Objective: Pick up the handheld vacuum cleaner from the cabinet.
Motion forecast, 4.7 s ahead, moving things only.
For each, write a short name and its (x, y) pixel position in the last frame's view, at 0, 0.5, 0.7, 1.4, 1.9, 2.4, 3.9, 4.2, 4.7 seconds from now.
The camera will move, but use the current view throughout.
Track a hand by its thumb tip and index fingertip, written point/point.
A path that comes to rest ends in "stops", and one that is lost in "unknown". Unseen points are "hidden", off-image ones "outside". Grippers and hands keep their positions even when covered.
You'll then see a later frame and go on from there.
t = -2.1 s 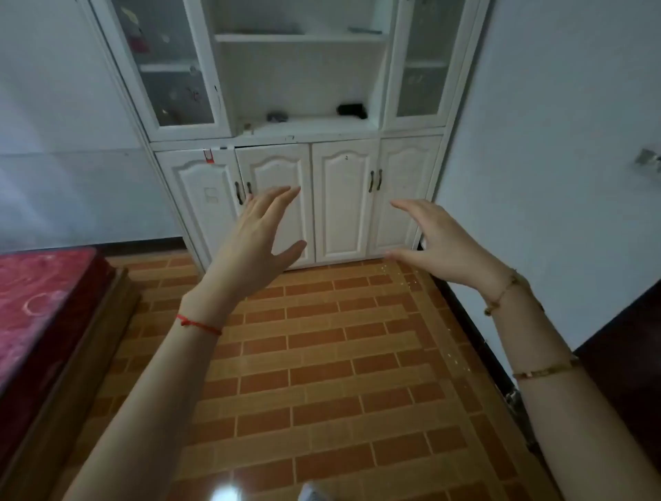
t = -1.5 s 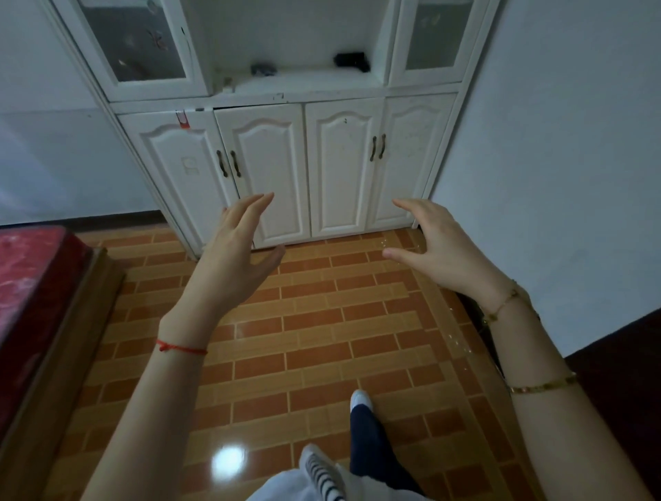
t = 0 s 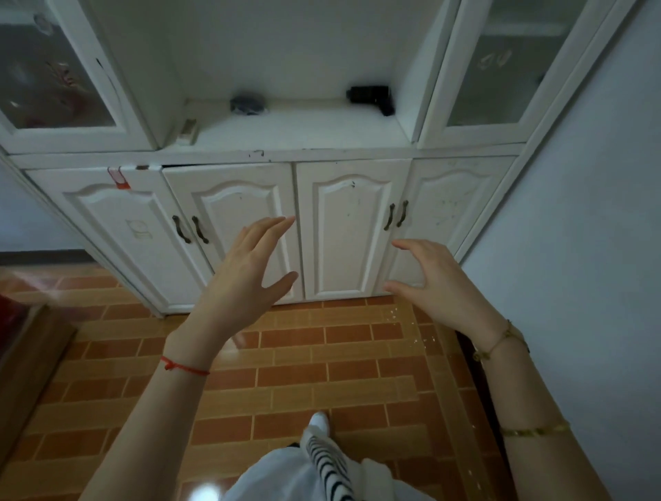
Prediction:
black handheld vacuum cleaner: (373, 96) (373, 96) (373, 96) (373, 96) (373, 96) (372, 94) (357, 87) (363, 88) (381, 88)
left hand: (296, 272)/(291, 217) (298, 196)/(295, 153) (302, 188)/(298, 149) (336, 116)/(331, 85) (343, 98)/(333, 75) (340, 97)/(331, 81) (337, 73)/(337, 82) (342, 74)/(342, 83) (354, 67)/(359, 71)
right hand: (382, 279)/(393, 236) (363, 200)/(377, 173) (361, 193)/(374, 168) (380, 103)/(387, 88) (383, 83)/(390, 77) (382, 99)/(389, 96) (365, 101)/(374, 96) (368, 101)/(378, 97) (386, 79)/(372, 91)

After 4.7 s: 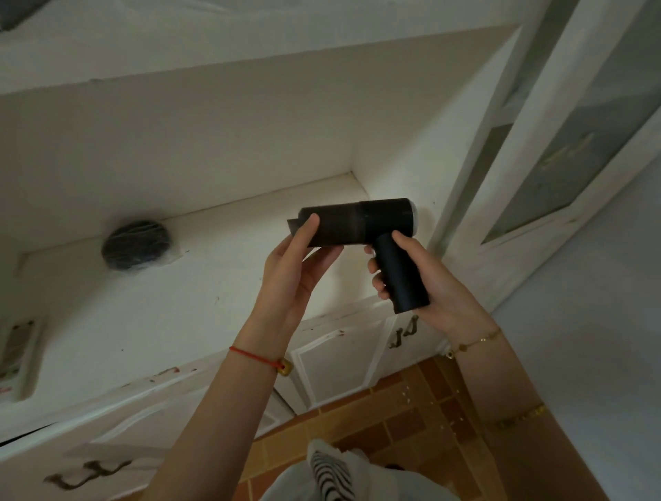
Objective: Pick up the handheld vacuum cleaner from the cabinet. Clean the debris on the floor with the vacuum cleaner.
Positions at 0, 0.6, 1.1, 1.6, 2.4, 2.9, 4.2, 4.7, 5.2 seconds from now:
black handheld vacuum cleaner: (370, 226) (437, 277) (587, 330) outside outside outside (454, 393) (424, 388) (419, 388)
left hand: (318, 224)/(328, 224) (387, 260)/(396, 260) (536, 305)/(542, 304) outside outside outside (420, 391)/(417, 388) (400, 401)/(400, 389) (394, 403)/(395, 390)
right hand: (388, 235)/(362, 251) (447, 295)/(424, 307) (604, 355)/(581, 369) outside outside outside (452, 396)/(453, 399) (421, 393)/(425, 396) (415, 394)/(420, 393)

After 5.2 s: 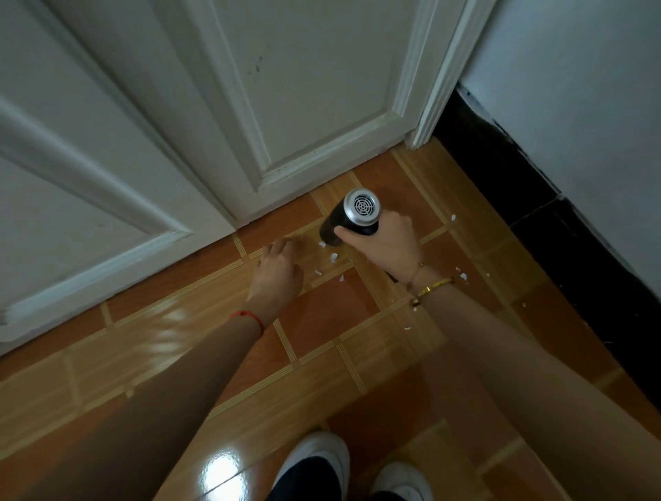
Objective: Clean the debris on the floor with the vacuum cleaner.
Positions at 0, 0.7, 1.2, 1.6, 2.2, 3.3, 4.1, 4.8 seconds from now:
black handheld vacuum cleaner: (351, 217) (352, 264) (417, 255) (438, 241) (482, 219) (472, 294) (454, 330) (468, 289)
left hand: (293, 267)/(296, 237) (299, 275)/(309, 243) (335, 272)/(346, 245) (356, 275)/(369, 247) (380, 274)/(393, 249) (379, 282)/(400, 261) (401, 293)/(416, 255) (385, 308)/(397, 252)
right hand: (336, 230)/(350, 227) (340, 281)/(356, 276) (399, 268)/(415, 260) (422, 253)/(437, 242) (461, 225)/(482, 219) (454, 303)/(471, 287) (435, 344)/(448, 315) (448, 297)/(464, 280)

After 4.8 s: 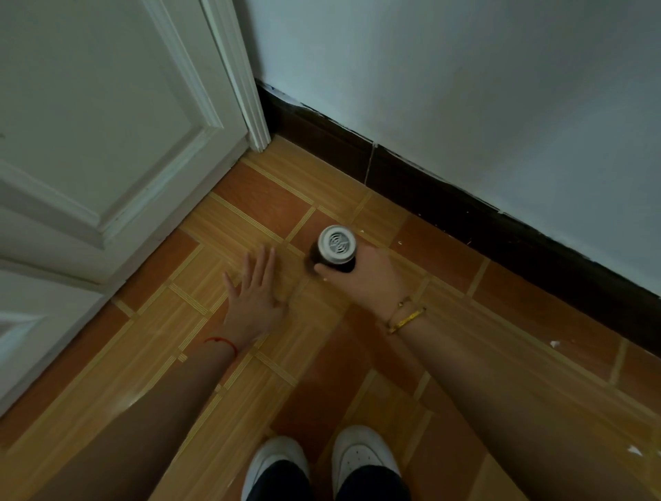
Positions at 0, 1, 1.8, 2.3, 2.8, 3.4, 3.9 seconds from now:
black handheld vacuum cleaner: (332, 251) (342, 257) (439, 241) (421, 233) (361, 231) (309, 268) (325, 275)
left hand: (286, 300)/(273, 247) (345, 311)/(313, 244) (374, 305)/(343, 235) (390, 306)/(356, 242) (354, 297)/(309, 240) (307, 314)/(268, 247) (310, 316)/(277, 244)
right hand: (315, 265)/(329, 244) (329, 271)/(339, 248) (418, 248)/(442, 238) (404, 240)/(420, 230) (348, 244)/(362, 235) (298, 285)/(305, 259) (313, 289)/(322, 270)

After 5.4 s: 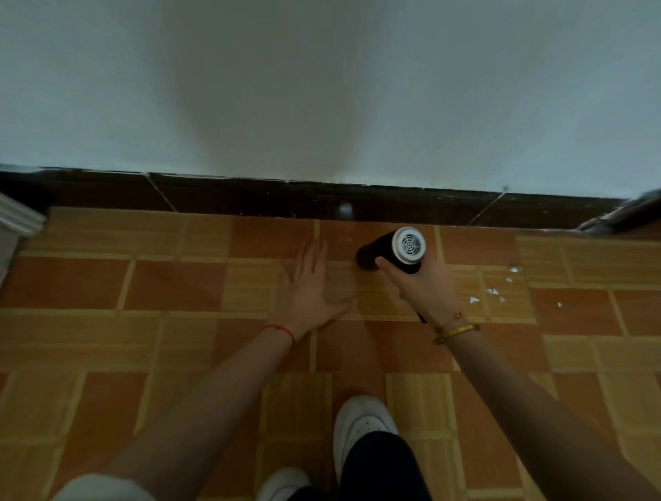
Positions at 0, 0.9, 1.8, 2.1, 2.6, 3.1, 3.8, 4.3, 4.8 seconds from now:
black handheld vacuum cleaner: (395, 250) (444, 241) (510, 291) (521, 279) (550, 273) (567, 257) (577, 268) (562, 301) (607, 309)
left hand: (356, 300)/(324, 241) (394, 294)/(380, 234) (454, 323)/(447, 261) (458, 320)/(452, 259) (475, 327)/(469, 264) (475, 323)/(471, 255) (497, 328)/(494, 264) (494, 330)/(486, 272) (503, 333)/(497, 272)
right hand: (379, 261)/(394, 252) (430, 248)/(445, 240) (500, 303)/(512, 286) (506, 288)/(518, 275) (537, 280)/(551, 274) (551, 260)/(566, 260) (563, 270)/(571, 273) (548, 307)/(559, 309) (588, 311)/(599, 313)

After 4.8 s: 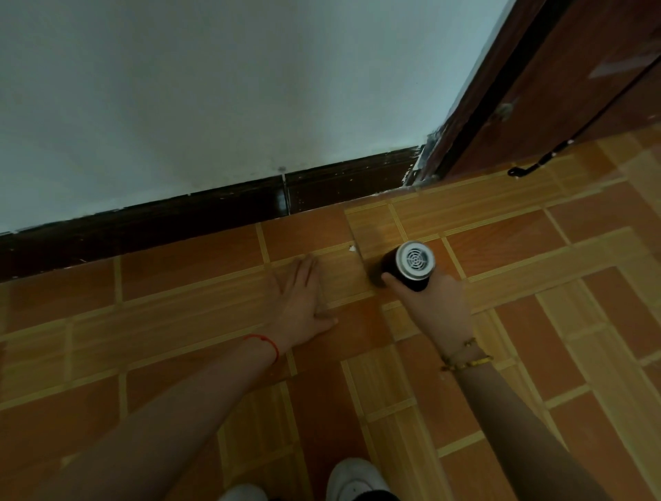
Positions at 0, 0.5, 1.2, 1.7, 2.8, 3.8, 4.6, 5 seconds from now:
black handheld vacuum cleaner: (406, 265) (415, 246) (384, 248) (482, 287) (412, 246) (473, 245) (374, 227) (309, 247)
left hand: (337, 317)/(318, 256) (344, 316)/(326, 256) (348, 319)/(324, 259) (383, 334)/(370, 267) (358, 323)/(339, 261) (343, 318)/(324, 259) (323, 314)/(299, 258) (297, 314)/(265, 260)
right hand: (383, 275)/(408, 270) (392, 252)/(419, 249) (366, 257)/(390, 250) (462, 289)/(484, 298) (398, 253)/(410, 268) (453, 243)/(464, 266) (360, 237)/(375, 237) (301, 262)/(311, 246)

